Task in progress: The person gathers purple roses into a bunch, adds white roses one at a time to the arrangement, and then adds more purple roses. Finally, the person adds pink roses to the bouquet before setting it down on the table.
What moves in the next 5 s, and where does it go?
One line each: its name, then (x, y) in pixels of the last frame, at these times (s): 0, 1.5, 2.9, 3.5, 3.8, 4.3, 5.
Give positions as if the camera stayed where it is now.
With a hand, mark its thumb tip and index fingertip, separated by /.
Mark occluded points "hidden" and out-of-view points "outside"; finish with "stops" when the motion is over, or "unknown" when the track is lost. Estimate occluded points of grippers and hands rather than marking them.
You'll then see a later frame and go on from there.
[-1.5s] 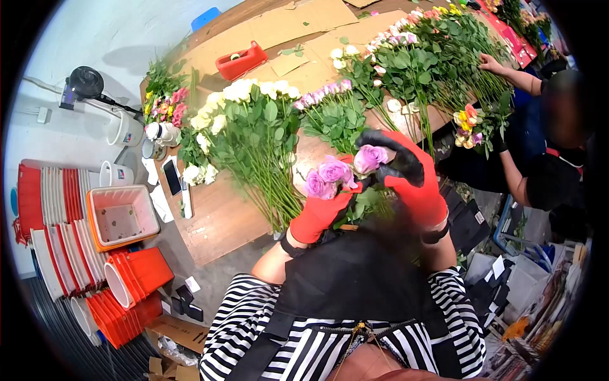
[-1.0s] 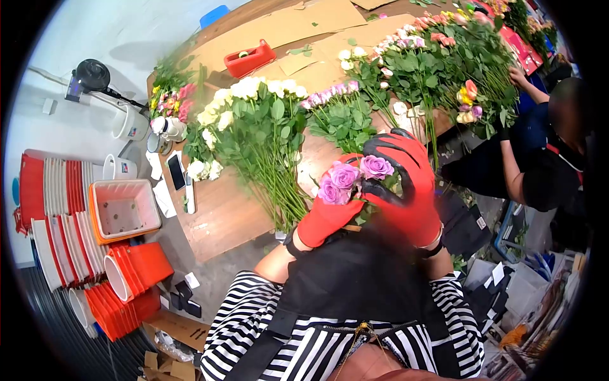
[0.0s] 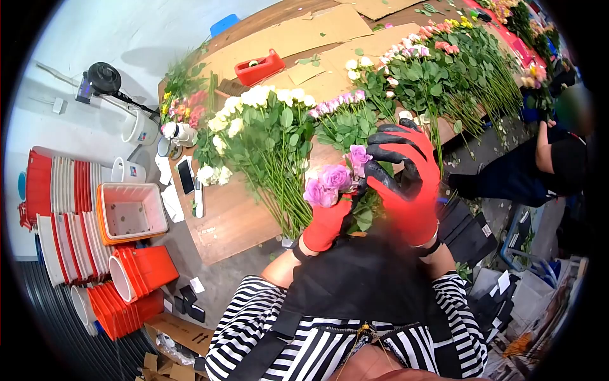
bunch of purple roses: (341, 181) (357, 155) (365, 159) (381, 173) (397, 153) (395, 156) (382, 172)
left hand: (348, 194)/(346, 169) (361, 165)/(377, 152) (374, 199)/(386, 178) (382, 199)/(396, 167) (394, 186)/(404, 163) (383, 188)/(395, 174) (397, 186)/(385, 159)
right hand: (371, 173)/(374, 148) (442, 155)/(441, 143) (399, 174)/(405, 126) (375, 189)/(371, 158) (395, 172)/(410, 131) (415, 168)/(417, 132) (419, 162)/(431, 147)

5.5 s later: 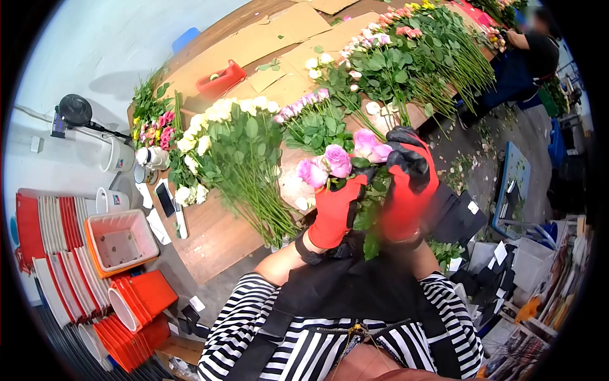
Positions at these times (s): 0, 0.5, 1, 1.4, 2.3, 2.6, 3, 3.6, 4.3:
bunch of purple roses: (343, 166) (348, 169) (345, 167) (345, 166) (341, 82) (355, 81) (346, 81) stops
bunch of white roses: hidden hidden hidden hidden hidden hidden hidden (249, 147) (251, 167)
left hand: (364, 189)/(360, 169) (353, 189)/(356, 173) (364, 194)/(365, 178) (360, 194)/(362, 176) (266, 137)/(278, 127) (264, 183)/(270, 173) (259, 202)/(253, 195) (270, 196)/(259, 190) (241, 183)/(233, 165)
right hand: (396, 160)/(396, 146) (418, 164)/(429, 143) (391, 184)/(397, 169) (409, 165)/(414, 125) (390, 150)/(388, 134) (381, 128)/(381, 114) (369, 137)/(376, 121) (256, 181)/(262, 175) (310, 207)/(301, 193)

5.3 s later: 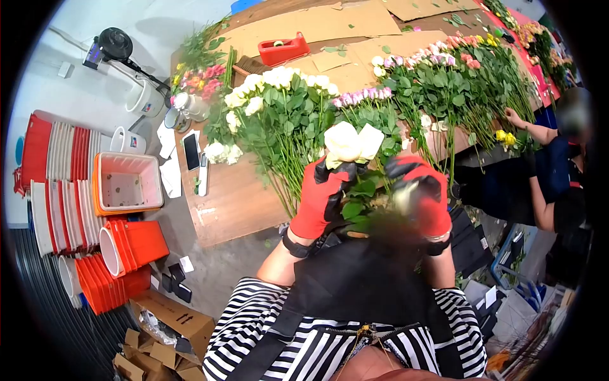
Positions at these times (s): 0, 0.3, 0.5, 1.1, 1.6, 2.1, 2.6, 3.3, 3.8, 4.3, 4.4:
bunch of white roses: (354, 164) (363, 169) (361, 171) (355, 161) (357, 158) (352, 156) (355, 154) (248, 193) (264, 171) (249, 142) (254, 133)
left hand: (343, 176)/(348, 158) (353, 186)/(350, 159) (349, 189)/(353, 168) (353, 175)/(349, 148) (355, 174)/(341, 154) (349, 169)/(346, 148) (356, 170)/(339, 155) (242, 181)/(251, 171) (254, 160)/(266, 152) (226, 139)/(237, 121) (232, 137)/(244, 121)
right hand: (410, 201)/(401, 179) (384, 169)/(389, 143) (394, 163)/(396, 147) (377, 162)/(380, 141) (372, 164)/(379, 142) (406, 171)/(395, 155) (370, 167)/(378, 143) (314, 149)/(320, 150) (315, 149)/(320, 150) (315, 149)/(314, 134) (317, 161)/(316, 146)

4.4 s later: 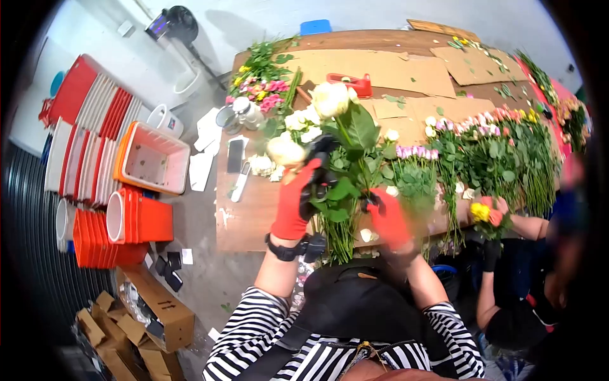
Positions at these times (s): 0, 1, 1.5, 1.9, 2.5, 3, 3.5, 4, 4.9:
bunch of white roses: (324, 167) (409, 213) (408, 214) (400, 205) (405, 218) (311, 203) (315, 209) (345, 153) (393, 218)
left hand: (311, 167)/(321, 154) (399, 229)/(401, 214) (404, 227)/(386, 203) (394, 227)/(398, 217) (393, 228)/(392, 203) (304, 209)/(323, 195) (319, 207)/(321, 199) (335, 156)/(340, 144) (378, 218)/(379, 195)
right hand: (368, 206)/(371, 192) (441, 227)/(451, 212) (430, 225)/(450, 208) (450, 246)/(451, 229) (439, 215)/(446, 197) (399, 207)/(404, 198) (367, 186)/(378, 184) (382, 209)/(390, 193) (438, 227)/(449, 201)

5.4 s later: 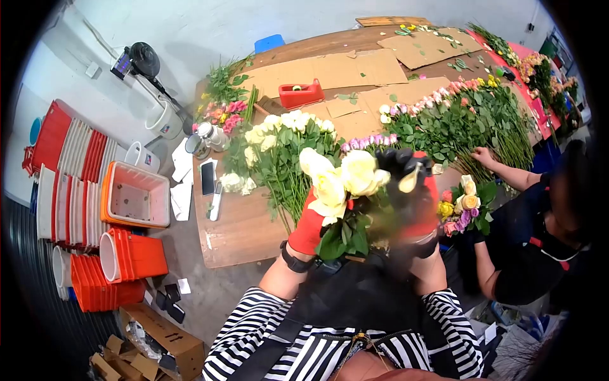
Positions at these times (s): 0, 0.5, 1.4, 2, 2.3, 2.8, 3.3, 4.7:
bunch of white roses: (341, 192) (345, 192) (345, 192) (327, 189) (326, 178) (397, 144) (468, 133) (451, 131)
left hand: (333, 200)/(340, 178) (325, 191)/(335, 175) (330, 194)/(327, 178) (333, 191)/(330, 175) (316, 181)/(323, 168) (356, 156)/(349, 135) (354, 185)/(364, 181) (334, 192)/(343, 187)
right hand: (407, 174)/(401, 167) (374, 189)/(382, 166) (385, 187)/(393, 165) (398, 223)/(402, 207) (373, 234)/(386, 180) (414, 227)/(414, 209) (454, 184)/(459, 178) (404, 200)/(410, 191)

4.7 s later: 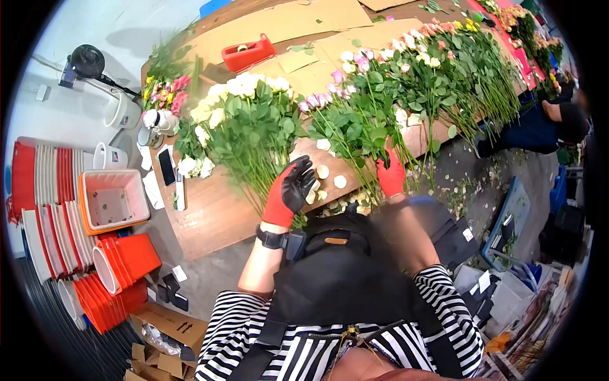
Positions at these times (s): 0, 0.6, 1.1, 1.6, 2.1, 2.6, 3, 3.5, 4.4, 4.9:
bunch of purple roses: (364, 116) (357, 119) (353, 130) (366, 133) (383, 130) (415, 126) (365, 140) (376, 182) (354, 176) (367, 178)
left hand: (292, 168)/(303, 159) (345, 122)/(351, 101) (328, 126)/(330, 128) (356, 165)/(365, 150) (337, 148)/(334, 150) (333, 143)/(318, 143) (359, 148)/(367, 125) (388, 204)/(387, 172) (367, 208)/(371, 188) (374, 193)/(359, 190)
right hand: (380, 161)/(385, 150) (383, 180)/(389, 165) (384, 202)/(389, 189) (387, 189)/(393, 176) (410, 185)/(417, 174) (442, 185)/(448, 175) (402, 208)/(410, 195) (392, 210)/(394, 197) (377, 217)/(386, 192) (383, 192)/(398, 153)

